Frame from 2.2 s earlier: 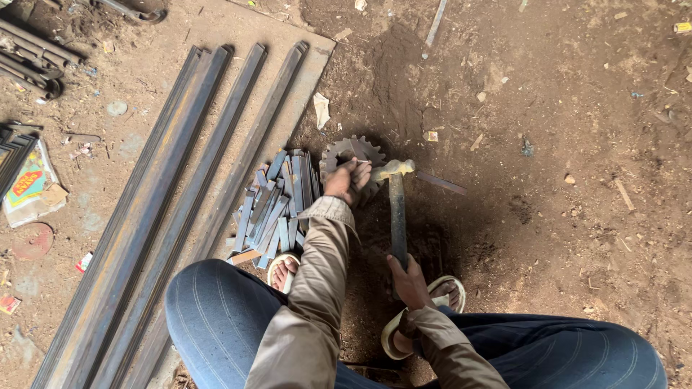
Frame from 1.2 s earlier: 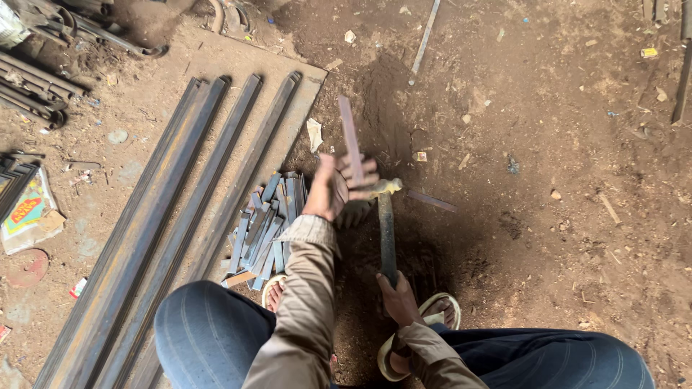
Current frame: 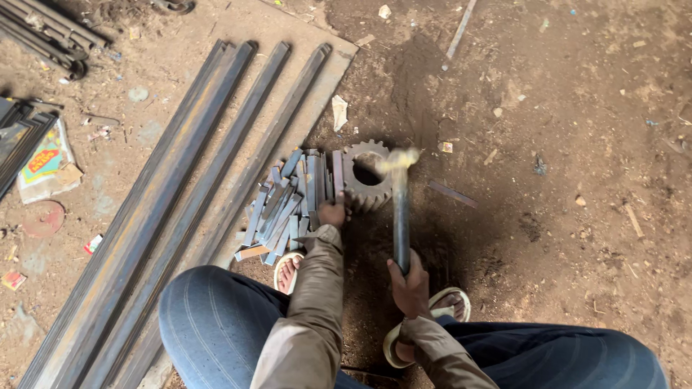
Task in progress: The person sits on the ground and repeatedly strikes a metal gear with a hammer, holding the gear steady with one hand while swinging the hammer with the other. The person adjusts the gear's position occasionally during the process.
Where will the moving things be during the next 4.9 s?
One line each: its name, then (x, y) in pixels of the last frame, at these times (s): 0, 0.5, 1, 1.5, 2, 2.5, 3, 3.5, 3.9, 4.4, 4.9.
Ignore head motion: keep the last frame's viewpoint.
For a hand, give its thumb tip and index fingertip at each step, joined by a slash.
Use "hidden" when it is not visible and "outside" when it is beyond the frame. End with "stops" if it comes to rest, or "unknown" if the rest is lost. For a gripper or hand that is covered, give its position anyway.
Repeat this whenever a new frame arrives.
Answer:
ball-peen hammer with dark handle: (400, 203) (444, 161) (399, 109) (388, 199) (407, 213) (401, 213) (402, 214) (401, 213) (396, 210) (402, 212) (403, 213)
short flat metal strip: (338, 175) (351, 178) (347, 181) (349, 176) (345, 164) (364, 172) (365, 163) (373, 165) (375, 137) (376, 166) (371, 176)
left hand: (342, 188)/(347, 201) (350, 190)/(340, 204) (347, 196)/(346, 215) (352, 185)/(345, 209) (347, 176)/(340, 190) (351, 162)/(376, 182) (368, 182)/(358, 191) (381, 184)/(366, 176) (377, 166)/(373, 162) (376, 180)/(379, 175) (363, 170)/(371, 178)
right hand: (390, 262)/(399, 249) (398, 231)/(439, 211) (391, 214)/(417, 183) (396, 257)/(408, 231) (408, 266)/(422, 237) (403, 270)/(419, 240) stops

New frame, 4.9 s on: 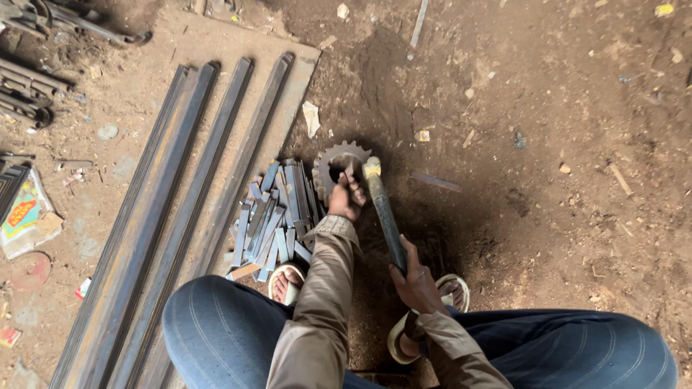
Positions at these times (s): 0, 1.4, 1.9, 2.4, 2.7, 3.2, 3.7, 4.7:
ball-peen hammer with dark handle: (383, 209) (384, 207) (383, 207) (383, 208) (382, 211) (391, 191) (393, 197) (391, 209)
short flat metal strip: (350, 176) (349, 167) (353, 170) (351, 167) stops
left hand: (342, 171)/(350, 178) (338, 165)/(350, 168) (343, 168)/(356, 175) (353, 180)/(346, 186) (338, 187)/(337, 200) (345, 194)/(342, 202) (343, 188)/(340, 195) (356, 191)/(336, 203)
right hand: (392, 266)/(403, 234) (391, 265)/(403, 234) (391, 266)/(403, 234) (387, 264)/(400, 242) (388, 269)/(397, 267) (385, 255)/(395, 253) (394, 252)/(405, 256) (383, 264)/(393, 267)

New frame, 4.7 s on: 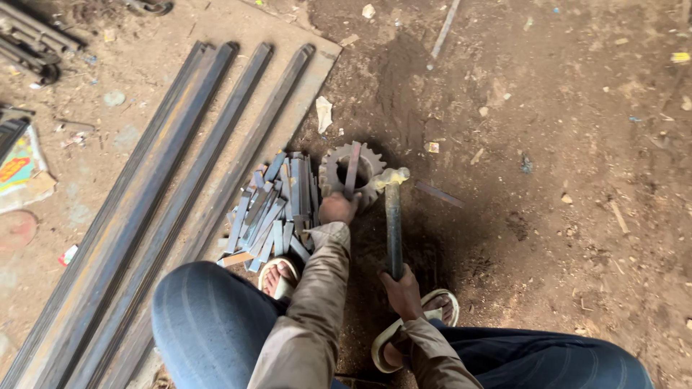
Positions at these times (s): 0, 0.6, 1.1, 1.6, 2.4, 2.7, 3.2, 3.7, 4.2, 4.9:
ball-peen hammer with dark handle: (394, 216) (392, 217) (392, 218) (391, 218) (388, 217) (387, 216) (441, 194) (398, 202) (395, 210) (396, 210)
left hand: (360, 195)/(338, 204) (348, 190)/(341, 191) (351, 193)/(347, 201) (343, 176)/(350, 187) (353, 190)/(352, 208) (355, 198)/(353, 199) (354, 197)/(350, 206) (355, 190)/(349, 192) (357, 164)/(363, 182) (358, 189)/(353, 199)
right hand: (380, 270)/(390, 274) (380, 271)/(388, 274) (380, 271)/(386, 274) (376, 270)/(384, 276) (378, 274)/(391, 271) (378, 272)/(391, 272) (396, 236)/(408, 227) (391, 254)/(401, 249) (390, 265)/(399, 260) (389, 261)/(394, 265)

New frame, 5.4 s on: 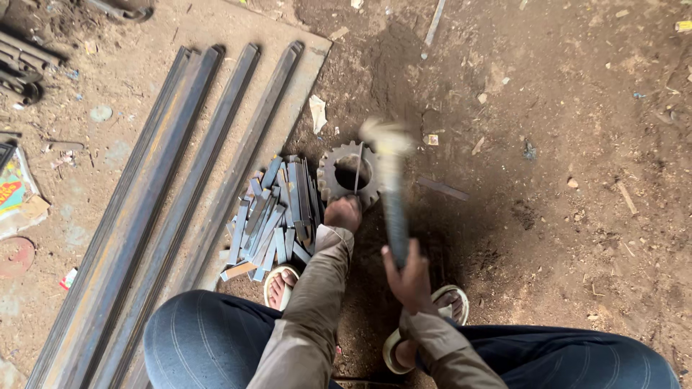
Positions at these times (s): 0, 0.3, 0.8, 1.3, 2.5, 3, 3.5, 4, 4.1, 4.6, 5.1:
ball-peen hammer with dark handle: (394, 194) (386, 202) (400, 244) (387, 253) (421, 221) (394, 212) (398, 218) (405, 210) (411, 196) (393, 211) (396, 214)
left hand: (353, 198)/(349, 207) (354, 196)/(351, 202) (355, 170)/(368, 184) (352, 184)/(348, 186) (347, 166)/(360, 171) (346, 170)/(356, 174) (354, 192)/(349, 195) (354, 197)/(351, 207) (354, 199)/(350, 207) (352, 198)/(348, 207) (352, 171)/(366, 187)
right hand: (384, 248)/(392, 245) (392, 256)/(399, 248) (396, 277)/(401, 289) (393, 294)/(409, 295) (424, 272)/(414, 270) (406, 258)/(403, 273) (405, 263)/(410, 281) (406, 264)/(410, 276) (408, 261)/(409, 267) (398, 266)/(405, 268) (397, 263)/(404, 270)

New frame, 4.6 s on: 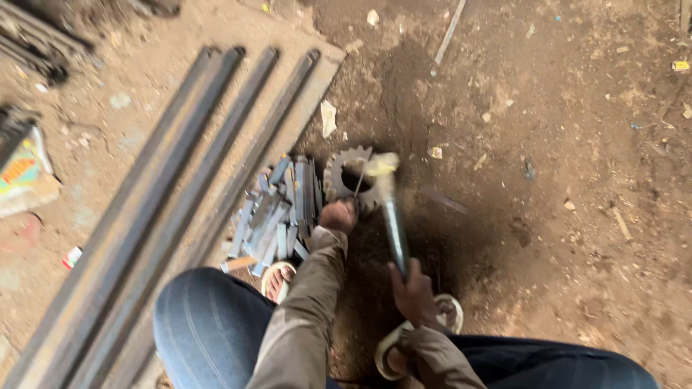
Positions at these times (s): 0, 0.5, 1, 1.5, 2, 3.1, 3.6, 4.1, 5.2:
ball-peen hammer with dark handle: (390, 212) (394, 216) (394, 215) (402, 204) (402, 211) (405, 216) (406, 214) (406, 213) (397, 213)
short flat metal strip: (361, 175) (361, 173) (359, 165) (366, 169) (355, 172) (367, 112) (354, 168) (355, 165) hidden
left hand: (351, 199)/(347, 208) (355, 172)/(367, 189) (360, 183)/(355, 192) (360, 197)/(355, 206) (354, 178)/(359, 193) (365, 153)/(364, 147) (359, 180)/(369, 178) (355, 183)/(366, 182) (353, 194)/(355, 184)

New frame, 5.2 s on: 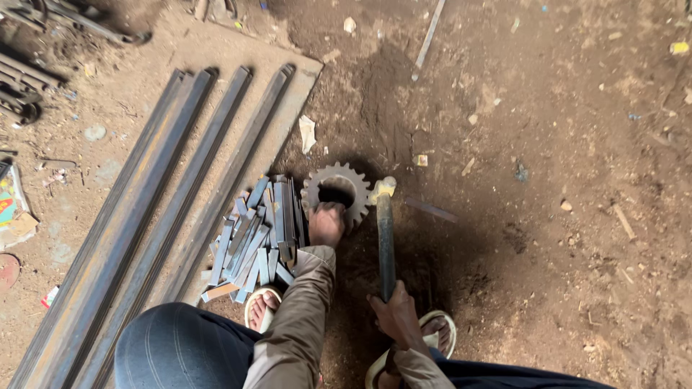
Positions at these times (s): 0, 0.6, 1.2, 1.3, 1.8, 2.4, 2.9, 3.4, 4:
ball-peen hammer with dark handle: (385, 233) (385, 230) (376, 236) (375, 235) (377, 233) (375, 236) (371, 241) (371, 249) (423, 222)
short flat metal strip: hidden hidden (314, 187) (316, 195) (326, 196) (324, 193) (331, 193) (340, 190) (349, 187)
left hand: (340, 215)/(342, 204) (346, 200)/(340, 203) (303, 211)/(315, 210) (313, 213)/(321, 211) (324, 191)/(334, 197) (328, 215)/(319, 214) (332, 189)/(339, 198) (339, 210)/(334, 221) (349, 218)/(341, 225)
right hand: (370, 296)/(388, 292) (367, 288)/(379, 284) (356, 292)/(370, 293) (355, 293)/(370, 293) (366, 295)/(381, 294) (365, 298)/(377, 296) (360, 297)/(377, 301) (368, 288)/(378, 299) (386, 286)/(392, 275)

